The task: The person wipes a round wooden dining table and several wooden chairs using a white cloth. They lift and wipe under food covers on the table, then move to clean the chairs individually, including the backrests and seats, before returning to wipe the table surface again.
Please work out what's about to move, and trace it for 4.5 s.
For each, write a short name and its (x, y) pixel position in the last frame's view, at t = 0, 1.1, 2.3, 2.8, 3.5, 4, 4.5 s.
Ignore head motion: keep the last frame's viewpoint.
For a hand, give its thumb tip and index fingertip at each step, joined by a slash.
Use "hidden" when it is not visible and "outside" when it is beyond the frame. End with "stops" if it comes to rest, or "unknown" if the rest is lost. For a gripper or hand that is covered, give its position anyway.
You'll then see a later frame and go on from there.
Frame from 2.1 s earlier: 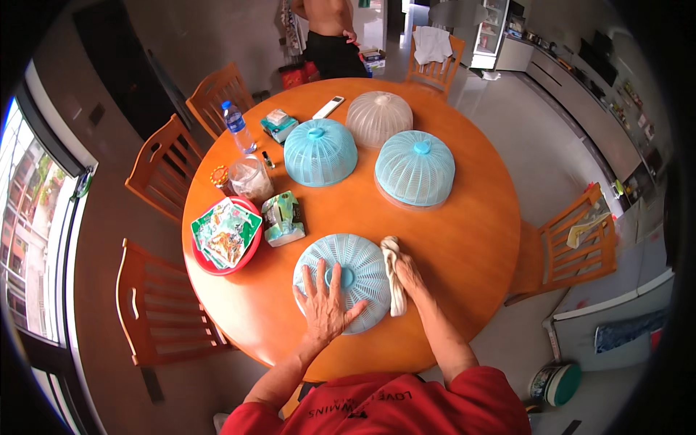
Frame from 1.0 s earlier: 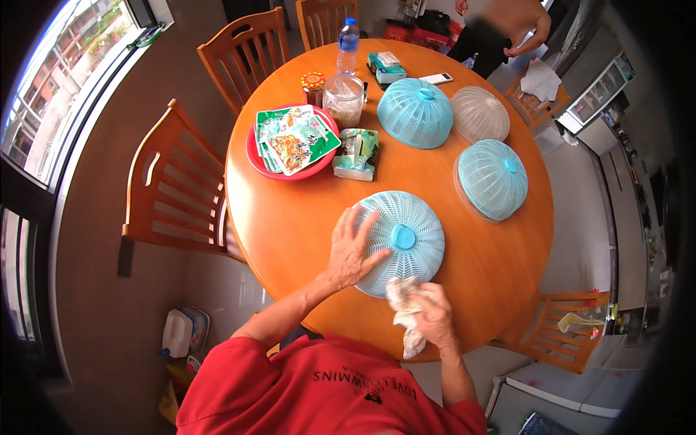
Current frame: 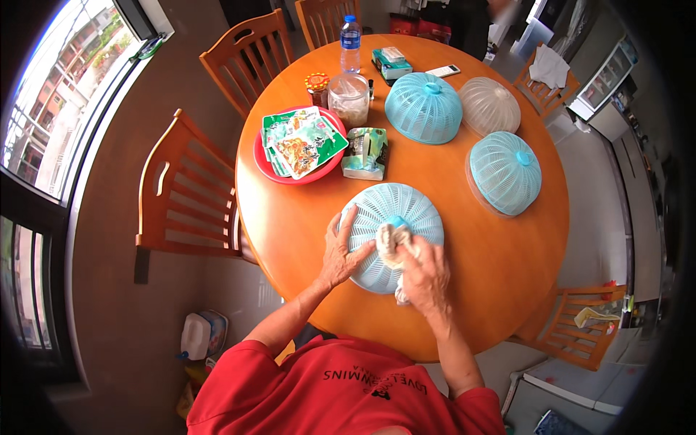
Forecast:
white cloth: (396, 252) (415, 233) (453, 296) (488, 269) (421, 191) (416, 204) (417, 289)
light blue mesh food cover: (391, 236) (395, 222) (365, 218) stops
left hand: (375, 245)/(352, 207) (404, 260)/(399, 209) (413, 274)/(425, 246) (433, 284)/(434, 256) (437, 287)/(429, 262) (435, 289)/(424, 257) (405, 292)/(387, 266)
right hand: (412, 261)/(403, 246) (428, 233)/(425, 219) (451, 295)/(459, 281) (486, 264)/(497, 251) (415, 184)/(414, 168) (410, 205)/(399, 194) (401, 300)/(398, 274)

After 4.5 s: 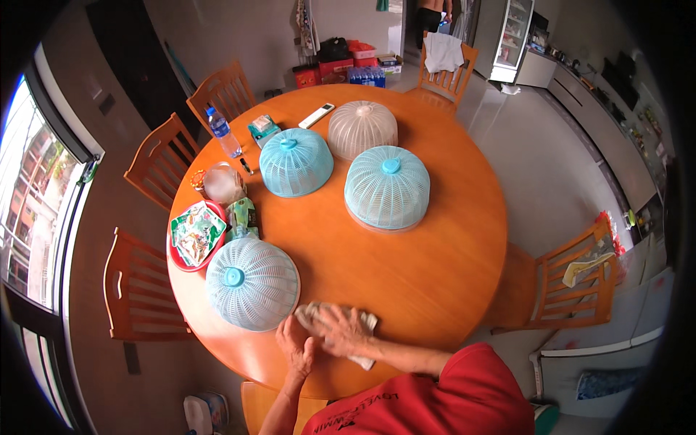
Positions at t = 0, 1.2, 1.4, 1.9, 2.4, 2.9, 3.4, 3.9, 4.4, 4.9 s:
white cloth: (337, 330) (456, 233) (469, 216) (469, 214) (463, 267) (445, 288) (429, 257) (397, 303) (438, 271) (405, 305)
light blue mesh food cover: (387, 187) (387, 187) (388, 188) (375, 187) (405, 291) (404, 291) (404, 291) (418, 319) (414, 313) (412, 315)
left hand: (314, 337)/(290, 318) (387, 219)/(373, 208) (389, 179)/(376, 169) (365, 180)/(346, 179) (408, 290)/(401, 290) (418, 296)/(400, 279) (433, 302)/(416, 280) (452, 343)/(441, 314) (453, 339)/(439, 314) (448, 341)/(433, 318)
right hand: (325, 343)/(312, 322) (454, 226)/(451, 213) (469, 209)/(469, 197) (467, 206)/(468, 192) (456, 272)/(455, 252) (449, 295)/(450, 278) (417, 240)/(414, 236) (371, 307)/(369, 304) (429, 261)/(422, 259) (382, 301)/(378, 292)

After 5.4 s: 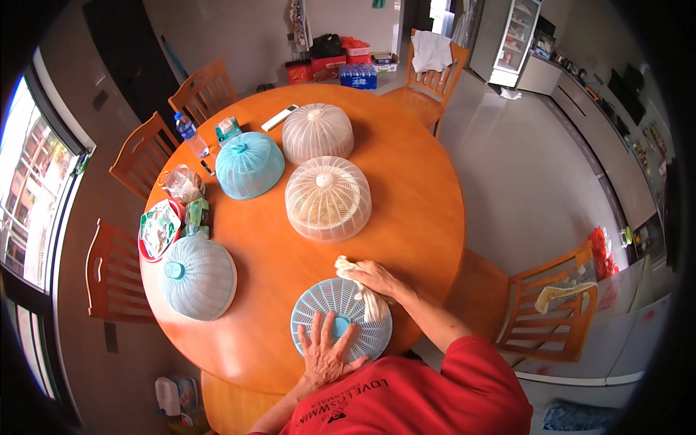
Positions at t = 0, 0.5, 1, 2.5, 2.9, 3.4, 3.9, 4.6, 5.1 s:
white cloth: (365, 290) (357, 320) (349, 316) (340, 313) (333, 284) (359, 281) (338, 287) (326, 305) (367, 281)
light blue mesh food cover: (340, 323) (338, 321) (329, 318) (327, 303) stops
left hand: (368, 358)/(354, 329) (360, 356)/(342, 325) (293, 281)/(296, 289) (332, 329)/(306, 291) (329, 324)/(314, 290) (326, 307)/(315, 288) (328, 319)/(310, 297) (328, 318)/(311, 304) (334, 314)/(316, 298)
right hand: (348, 274)/(350, 275) (359, 332)/(356, 316) (354, 327)/(350, 312) (340, 310)/(339, 301) (322, 269)/(318, 258) (355, 260)/(359, 266) (331, 271)/(335, 268) (334, 311)/(330, 298) (366, 270)/(367, 267)

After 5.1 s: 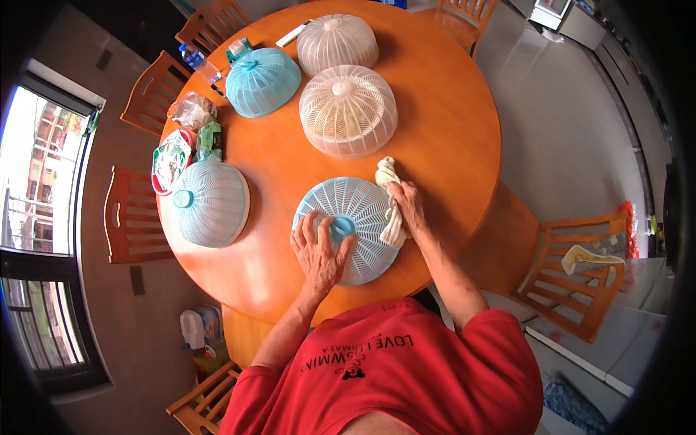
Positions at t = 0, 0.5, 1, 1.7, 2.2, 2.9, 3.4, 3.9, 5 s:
white cloth: (391, 203) (360, 227) (384, 199) (359, 206) (377, 176) (354, 222) (364, 236) (395, 231) (314, 193)
left hand: (351, 238)/(333, 219) (354, 241)/(334, 214) (366, 252)/(342, 207) (347, 235)/(339, 210) (353, 233)/(338, 206) (344, 227)/(336, 204) (349, 226)/(331, 201) (366, 282)/(358, 265) (313, 186)/(299, 181)
right hand: (391, 190)/(393, 187) (368, 231)/(368, 213) (392, 178)/(394, 180) (359, 211)/(364, 190) (378, 168)/(381, 169) (362, 229)/(367, 209) (372, 257)/(366, 239) (410, 264)/(398, 236) (340, 232)/(330, 200)

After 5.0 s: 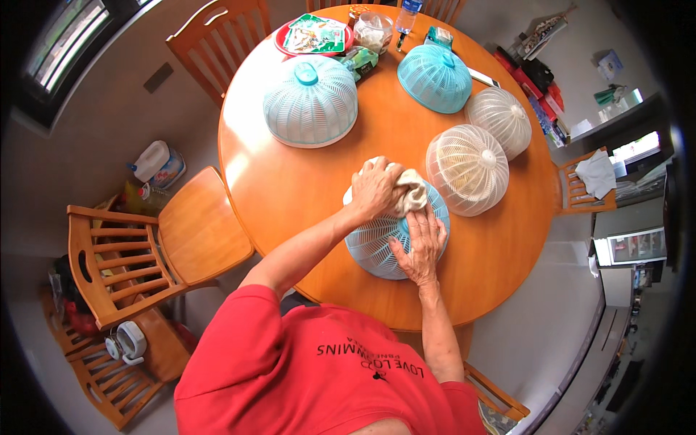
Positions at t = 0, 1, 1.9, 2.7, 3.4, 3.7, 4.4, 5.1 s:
white cloth: (400, 191) (365, 242) (365, 184) (372, 259) (358, 208) (403, 174) (408, 254) (429, 244)
left hand: (407, 187)/(399, 171) (372, 248)/(374, 224) (367, 182)/(365, 175) (368, 241)/(379, 223) (400, 280)/(410, 252) (391, 276)/(410, 249) (394, 279)/(397, 246) (396, 255)/(386, 224)
right hand: (392, 237)/(409, 210) (404, 228)/(409, 205) (404, 228)/(410, 204) (368, 277)/(383, 234) (369, 215)/(358, 196) (402, 170)/(402, 164) (399, 277)/(403, 262) (430, 248)/(428, 243)

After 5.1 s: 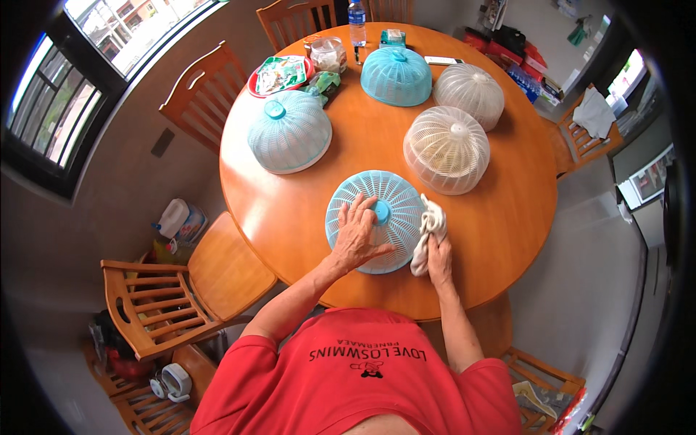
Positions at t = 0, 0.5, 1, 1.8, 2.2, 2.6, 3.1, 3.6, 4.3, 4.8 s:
white cloth: (428, 232) (424, 258) (378, 277) (477, 167) (480, 193) (480, 203) (478, 215) (512, 245) (472, 206) (424, 220)
light blue mesh food cover: (376, 221) (358, 225) (345, 202) stops
translucent pale pink mesh food cover: (447, 149) (447, 149) (447, 149) (446, 148) (446, 150) (443, 144) (440, 143) (451, 253) (453, 252) (445, 262)
left hand: (392, 247)/(374, 220) (357, 262)/(348, 226) (356, 232)/(336, 197) (455, 149)/(444, 119) (454, 145)/(448, 126) (446, 138)/(442, 125) (443, 130)/(434, 116) (454, 263)/(461, 239) (461, 265)/(473, 251) (453, 274)/(470, 264)
right hand: (429, 234)/(428, 231) (428, 270)/(434, 254) (387, 281)/(392, 265) (483, 170)/(491, 157) (479, 205)/(484, 190) (478, 218)/(485, 203) (476, 228)/(486, 214) (517, 243)/(518, 234) (472, 203)/(466, 200) (420, 224)/(412, 218)

